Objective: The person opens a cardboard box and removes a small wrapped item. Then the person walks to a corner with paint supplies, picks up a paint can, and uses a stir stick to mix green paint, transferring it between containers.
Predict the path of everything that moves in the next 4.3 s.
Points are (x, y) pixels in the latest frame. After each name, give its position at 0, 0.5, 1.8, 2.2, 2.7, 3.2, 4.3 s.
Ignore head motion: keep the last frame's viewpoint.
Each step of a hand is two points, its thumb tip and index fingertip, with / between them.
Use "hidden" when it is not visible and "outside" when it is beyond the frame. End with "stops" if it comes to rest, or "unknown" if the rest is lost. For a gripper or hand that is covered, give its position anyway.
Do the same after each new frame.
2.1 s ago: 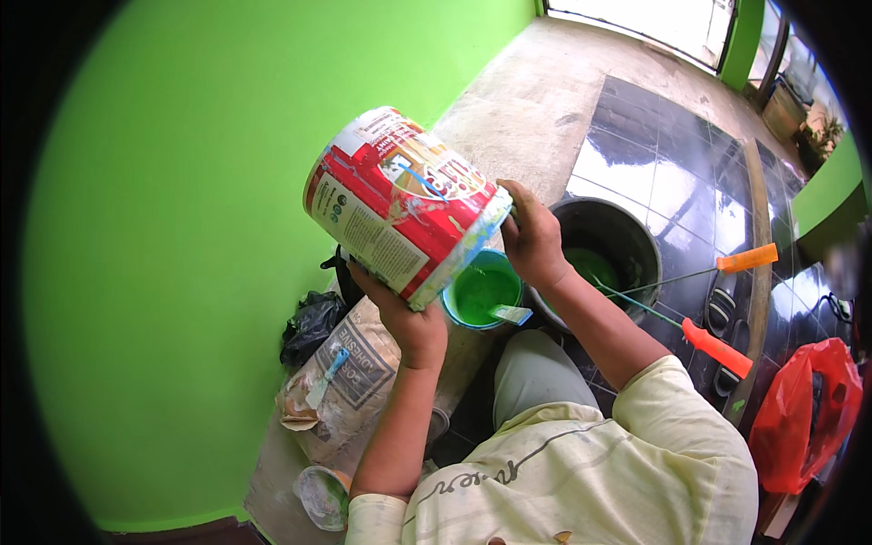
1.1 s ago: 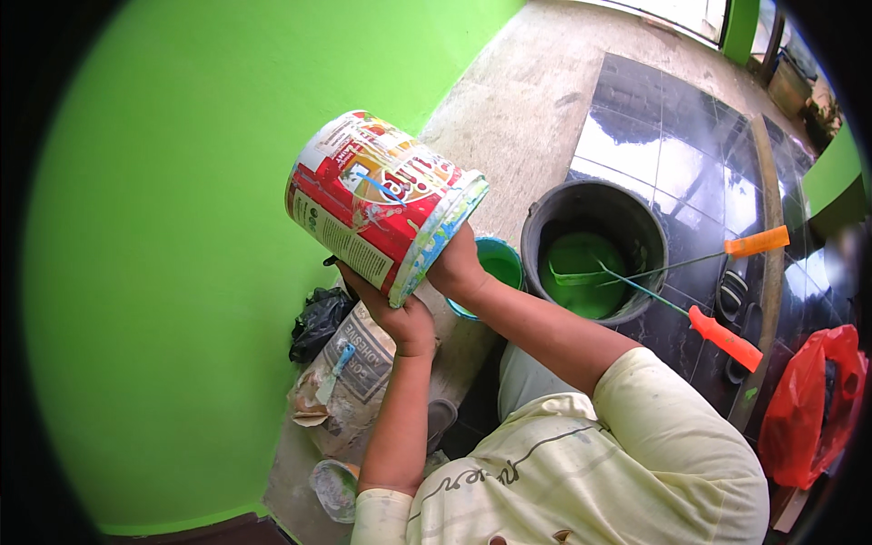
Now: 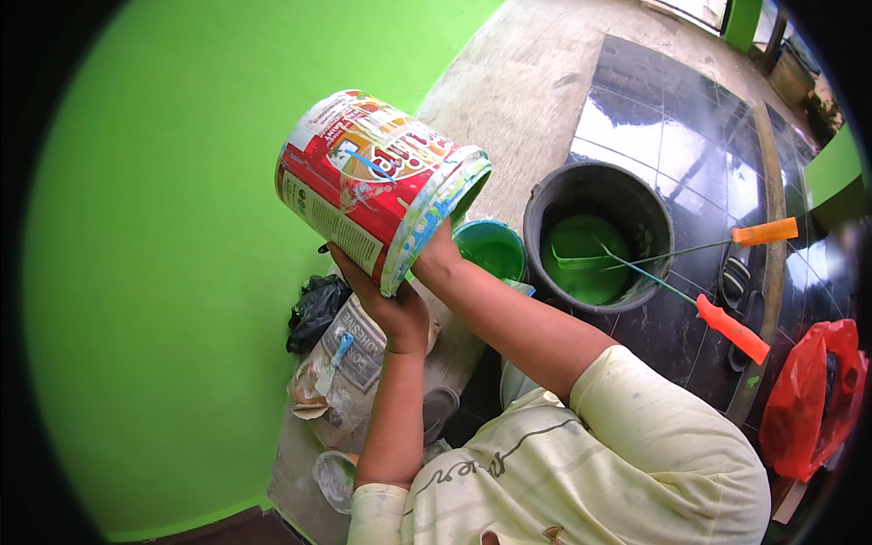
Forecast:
red and white paint can: (381, 191) (377, 196) (415, 199) (417, 208) (415, 212) (424, 208) (433, 209)
paintbrush coated in green paint: hidden hidden hidden hidden (479, 260) (498, 249) (492, 270)
left hand: (395, 255)/(329, 244) (384, 261)/(322, 248) (429, 264)/(368, 240) (427, 267)/(377, 247) (422, 269)/(375, 249) (432, 266)/(385, 245) (443, 261)/(393, 243)
right hand: (391, 187)/(389, 164) (407, 229)/(393, 196) (451, 242)/(436, 215) (482, 256)/(473, 236) (512, 284)/(490, 265) (513, 280)/(492, 257) (520, 286)/(507, 271)

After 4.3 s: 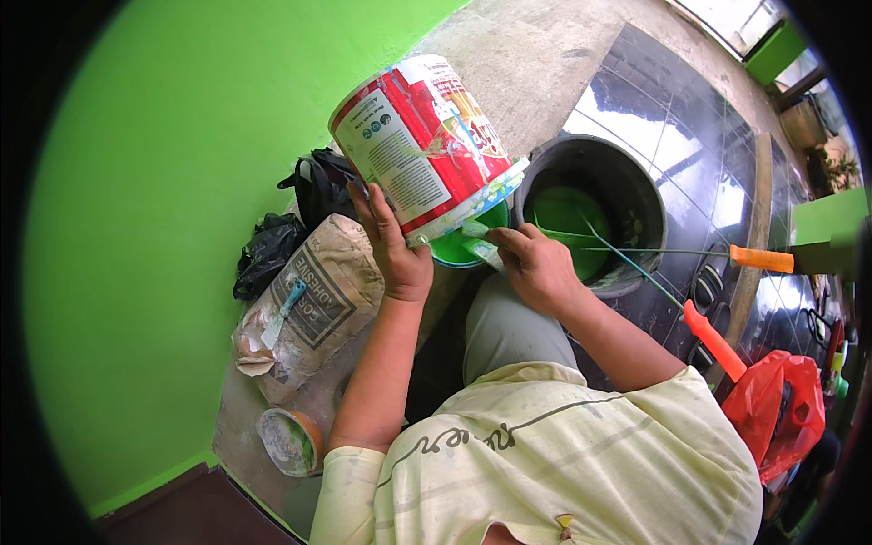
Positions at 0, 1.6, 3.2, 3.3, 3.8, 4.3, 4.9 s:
red and white paint can: (425, 150) (354, 194) (343, 201) (374, 195) (367, 178) (341, 156) (340, 146)
paintbrush coated in green paint: (478, 230) (355, 147) (337, 186) (343, 219) hidden hidden hidden
left hand: (426, 212)/(371, 183) (366, 254)/(338, 227) (344, 265)/(289, 220) (352, 258)/(291, 205) (343, 250)/(285, 203) (327, 243)/(262, 198) (331, 233)/(273, 193)
right hand: (507, 254)/(495, 234) (376, 182)/(379, 174) (358, 222)/(362, 210) (355, 221)/(354, 213) (404, 169)/(396, 147) (361, 194)/(352, 172) (421, 175)/(421, 154)

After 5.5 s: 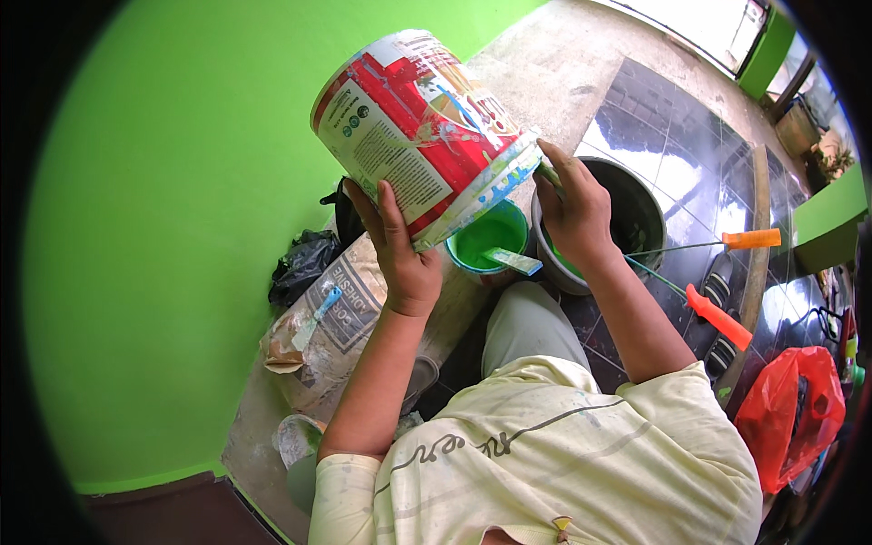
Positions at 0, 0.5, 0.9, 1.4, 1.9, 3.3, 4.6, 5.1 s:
red and white paint can: (425, 139) (460, 148) (465, 138) (464, 130) (466, 129) (457, 130) (447, 131) (444, 136)
paintbrush coated in green paint: (546, 173) (569, 205) (573, 207) (575, 205) (576, 205) (571, 204) (563, 200) (557, 198)
left hand: (419, 221)/(375, 179) (465, 231)/(416, 187) (474, 229)/(415, 177) (472, 227)/(400, 170) (474, 226)/(398, 170) unknown
right hand: (543, 183)/(543, 144) (558, 209)/(566, 177) (557, 206)/(568, 176) (561, 202)/(573, 168) (562, 199)/(574, 166) (555, 197)/(568, 167) (546, 195)/(558, 164) (541, 195)/(553, 167)

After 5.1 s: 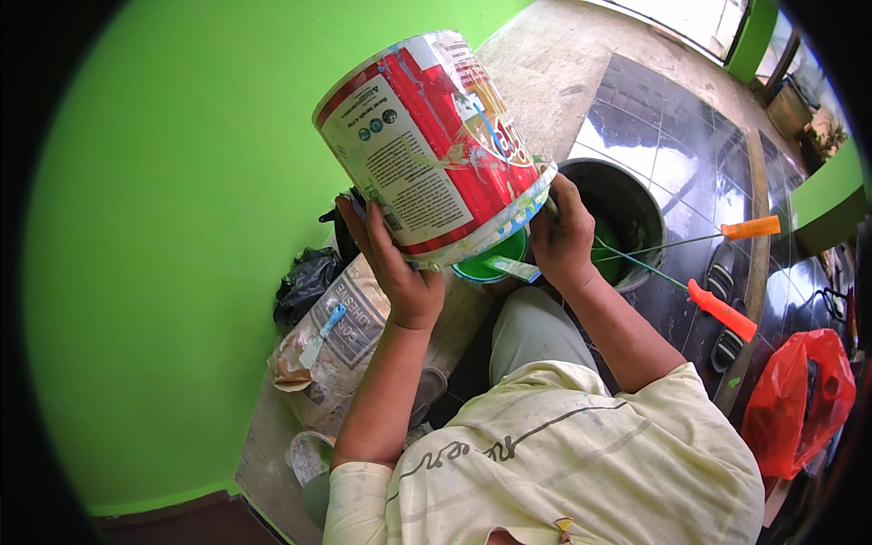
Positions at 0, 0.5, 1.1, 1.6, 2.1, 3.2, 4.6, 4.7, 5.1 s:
red and white paint can: (433, 151) (431, 148) (436, 132) (436, 136) (430, 138) (396, 163) (377, 186) (378, 188) (408, 183)
paintbrush coated in green paint: (550, 204) (553, 205) (563, 202) (562, 204) (558, 208) (396, 142) (348, 177) (356, 155) (358, 192)
right hand: (535, 202)/(544, 173) (534, 199)/(544, 169) (541, 191)/(555, 160) (540, 195)/(554, 165) (535, 197)/(548, 167) (427, 167)/(425, 155) (366, 182)/(375, 185) (370, 163)/(377, 171) (379, 181)/(380, 182)

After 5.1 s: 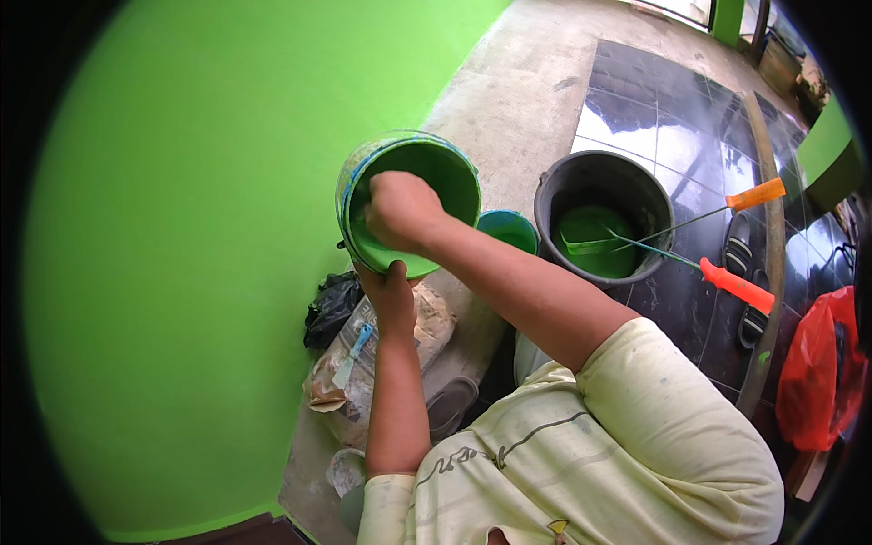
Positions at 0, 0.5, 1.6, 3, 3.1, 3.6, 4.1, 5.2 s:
red and white paint can: (409, 206) (402, 208) (399, 203) (429, 153) (433, 150) (441, 148) (439, 149) (416, 219)
paintbrush coated in green paint: (361, 222) (383, 233) hidden hidden hidden hidden hidden (436, 201)
left hand: (399, 261)/(365, 234) (392, 258)/(362, 238) (386, 262)/(338, 230) (426, 254)/(404, 202) (428, 254)/(410, 201) (431, 252)/(420, 203) (434, 245)/(412, 204) (397, 260)/(379, 243)
right hand: (379, 209)/(381, 209) (398, 231)/(398, 226) (398, 194)/(394, 179) (552, 184)/(548, 148) (557, 189)/(552, 150) (560, 189)/(559, 153) (563, 191)/(561, 148) (463, 201)/(466, 186)

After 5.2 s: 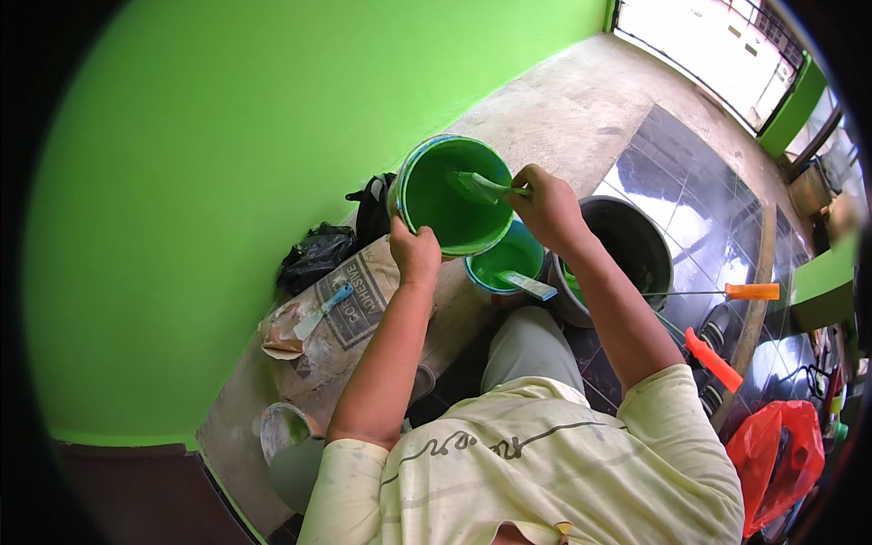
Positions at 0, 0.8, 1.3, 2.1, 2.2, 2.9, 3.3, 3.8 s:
red and white paint can: (454, 196) (397, 247) (369, 276) (440, 343) (442, 345) (432, 328) (413, 306) (396, 298)
paintbrush coated in green paint: (485, 187) (390, 291) (352, 325) (417, 358) (419, 358) (407, 335) (381, 318) (368, 314)
brown flip-flop sandal: hidden hidden hidden (525, 355) (525, 355) (525, 355) (528, 357) (494, 409)
left hand: (421, 227)/(408, 204) (373, 292)/(369, 260) (338, 332)/(341, 296) (392, 347)/(406, 324) (396, 348)/(410, 326) (383, 324)/(400, 298) (356, 310)/(370, 283) (347, 305)/(359, 281)
right hand: (511, 197)/(518, 185) (586, 378)/(591, 386) (575, 388)/(599, 351) (584, 376)/(598, 356) (584, 376)/(598, 356) (580, 395)/(602, 357) (526, 368)/(526, 339) (472, 405)/(462, 389)

